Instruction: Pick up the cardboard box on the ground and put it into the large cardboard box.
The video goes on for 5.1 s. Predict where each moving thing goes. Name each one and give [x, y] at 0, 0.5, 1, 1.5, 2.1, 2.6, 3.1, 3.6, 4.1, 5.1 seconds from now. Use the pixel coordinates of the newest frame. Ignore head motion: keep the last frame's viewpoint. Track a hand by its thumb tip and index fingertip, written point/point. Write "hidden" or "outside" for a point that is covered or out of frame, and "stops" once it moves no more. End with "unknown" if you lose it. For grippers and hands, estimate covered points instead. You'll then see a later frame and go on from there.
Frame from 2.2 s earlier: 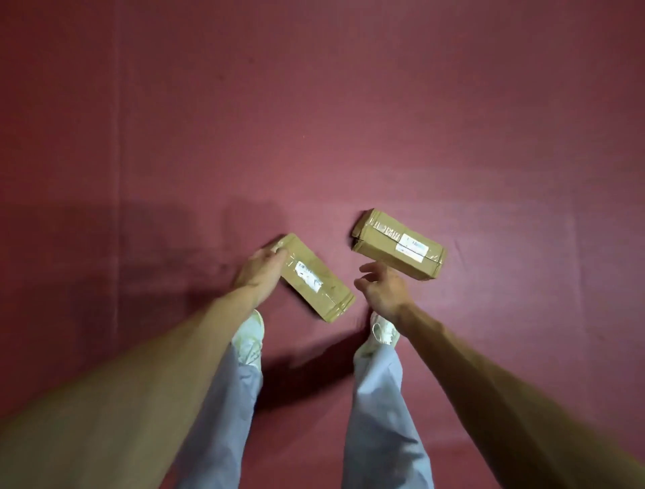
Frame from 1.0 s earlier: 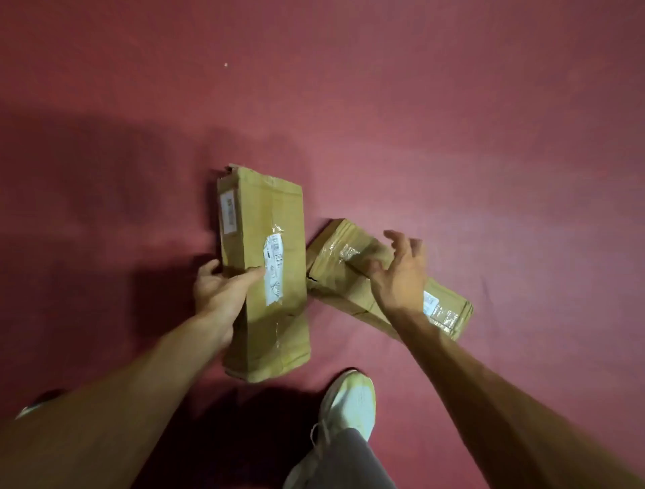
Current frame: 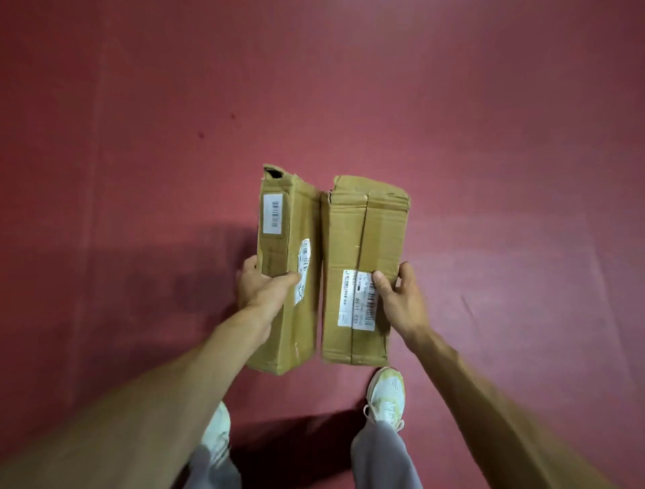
small cardboard box with torn label: [286, 270] hidden hidden hidden hidden hidden hidden hidden hidden outside

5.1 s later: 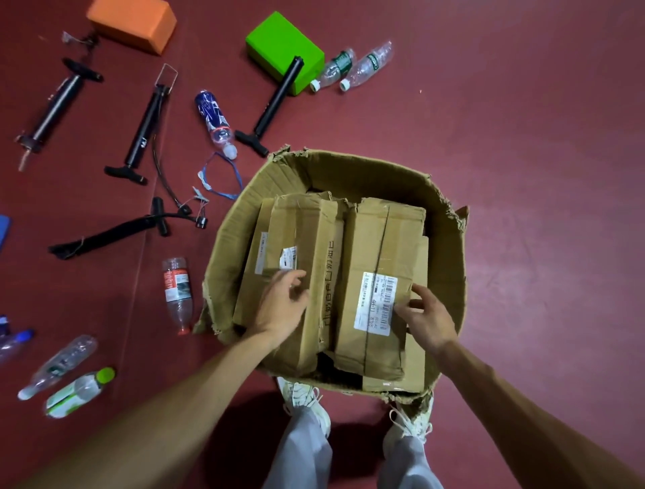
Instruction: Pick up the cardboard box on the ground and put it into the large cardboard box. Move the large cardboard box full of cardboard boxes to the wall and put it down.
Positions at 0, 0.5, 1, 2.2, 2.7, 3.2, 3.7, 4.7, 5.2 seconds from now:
small cardboard box with torn label: [297, 277] [299, 277] [302, 281] outside stops
small cardboard box with barcode label: [379, 288] [363, 283] outside stops
large open cardboard box: [338, 274] [338, 274] [338, 274] [339, 288] [260, 414] hidden hidden hidden hidden
left hand: [308, 288]/[307, 269] [306, 281]/[311, 259] [297, 293]/[299, 273] [202, 292]/[201, 294] outside unknown
right hand: [395, 298]/[404, 283] [383, 295]/[387, 272] [457, 297]/[450, 286] [473, 277]/[471, 274] [525, 219]/[509, 217] unknown

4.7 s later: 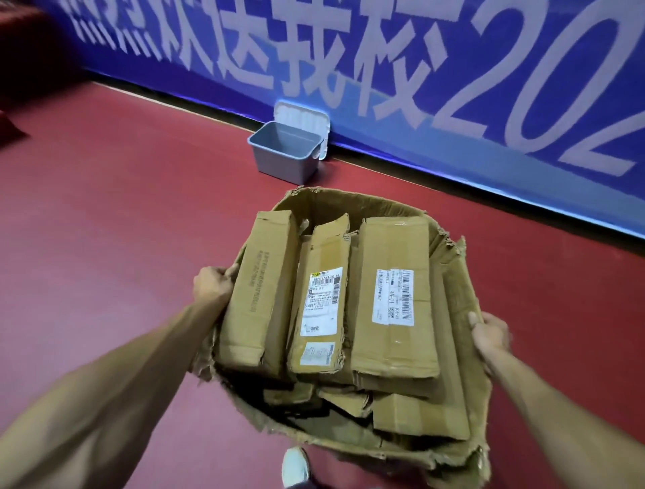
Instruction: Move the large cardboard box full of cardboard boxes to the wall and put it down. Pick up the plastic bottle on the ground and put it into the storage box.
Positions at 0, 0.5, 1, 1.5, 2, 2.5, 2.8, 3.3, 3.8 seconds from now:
large open cardboard box: [348, 328] [342, 224] [354, 155] [357, 131] [354, 161] [353, 181] [353, 177] stops
left hand: [235, 264]/[230, 282] [265, 161]/[261, 176] [291, 99]/[287, 111] [313, 75]/[311, 83] unknown
right hand: [470, 317]/[468, 317] [424, 195]/[422, 199] [414, 124]/[414, 128] [407, 100]/[407, 105] unknown

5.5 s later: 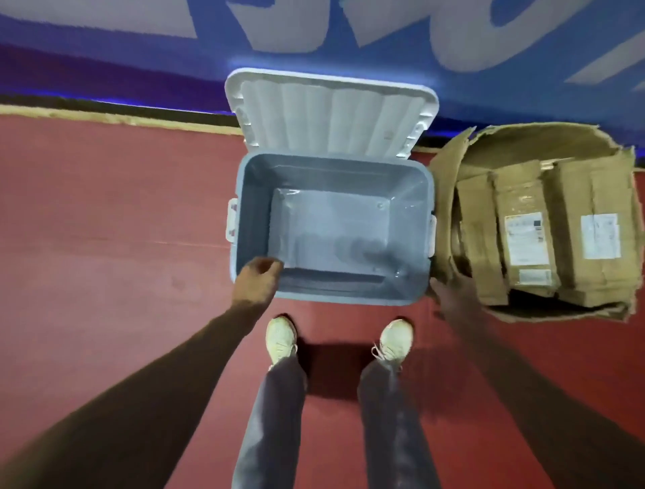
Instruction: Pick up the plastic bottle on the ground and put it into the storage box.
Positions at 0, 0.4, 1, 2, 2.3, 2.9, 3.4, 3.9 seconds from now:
grey-blue plastic storage box: [333, 228] [324, 223] [311, 217] outside outside outside outside outside

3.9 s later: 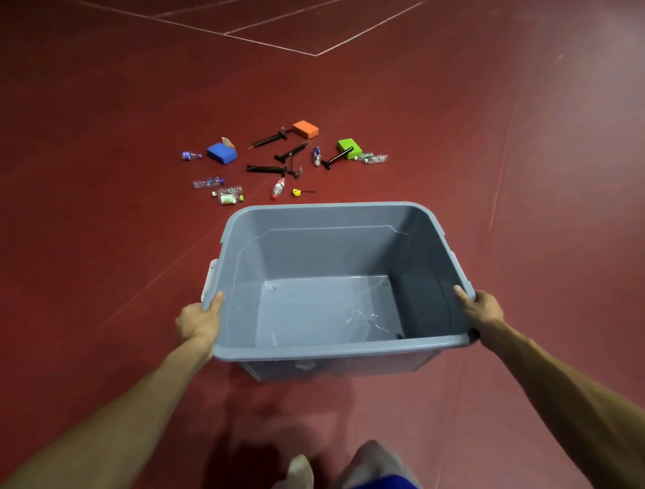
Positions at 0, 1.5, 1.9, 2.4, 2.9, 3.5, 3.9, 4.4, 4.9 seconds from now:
grey-blue plastic storage box: [338, 285] [279, 183] [287, 204] [291, 213] [294, 217] stops
clear bottle with white cap and green label: [228, 192] [228, 192] [228, 192] [228, 192] [228, 192] [228, 192] [228, 192] [227, 185] [233, 209]
left hand: [220, 293]/[216, 315] [227, 173]/[226, 184] [243, 201]/[243, 208] [253, 204]/[255, 207] [248, 137]/[251, 136] [177, 122]/[179, 123] [192, 126]/[194, 126] [212, 161]/[212, 163] [227, 192]/[225, 192]
right hand: [454, 289]/[457, 302] [315, 159]/[320, 166] [320, 182]/[326, 191] [319, 194]/[326, 196] [280, 141]/[281, 142] [224, 127]/[226, 129] [227, 134]/[229, 137] [229, 171]/[231, 177] [228, 196]/[235, 200]

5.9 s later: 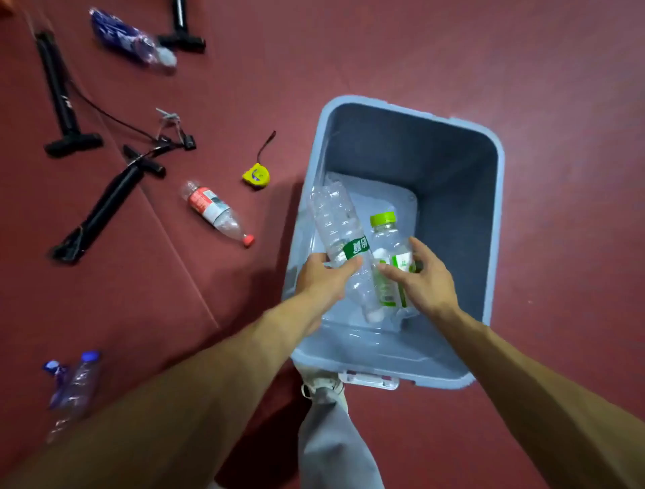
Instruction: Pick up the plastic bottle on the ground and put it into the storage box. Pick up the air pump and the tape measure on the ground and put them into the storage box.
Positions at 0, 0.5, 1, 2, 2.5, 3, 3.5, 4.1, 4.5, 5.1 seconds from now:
clear bottle with white cap and green label: [346, 247] [344, 289] [348, 317] stops
short bottle with lime-green cap: [393, 265] [377, 276] hidden hidden hidden hidden hidden hidden [375, 269] [375, 269]
purple-tinted bottle with blue cap: [74, 395] [74, 395] [74, 395] [74, 395] [77, 403] [85, 289] [151, 243] [149, 205] [350, 235] [344, 221]
clear bottle with red cap and label: [216, 212] [216, 212] [216, 212] [216, 212] [216, 212] [216, 212] [213, 212] [226, 149] [420, 257] [407, 252]
left hand: [363, 255]/[347, 259] [354, 293]/[352, 304] [304, 200]/[307, 203] outside [90, 395]/[64, 388] [94, 269]/[83, 276] [160, 229]/[152, 231] [169, 170]/[157, 176] [372, 219]/[351, 215] [343, 169]/[347, 167]
right hand: [377, 264]/[398, 239] [379, 290]/[386, 264] [364, 239]/[359, 224] outside [110, 348]/[120, 331] [163, 258]/[179, 243] [212, 225]/[230, 207] [219, 163]/[234, 152] [401, 269]/[423, 258] [396, 220]/[408, 212]

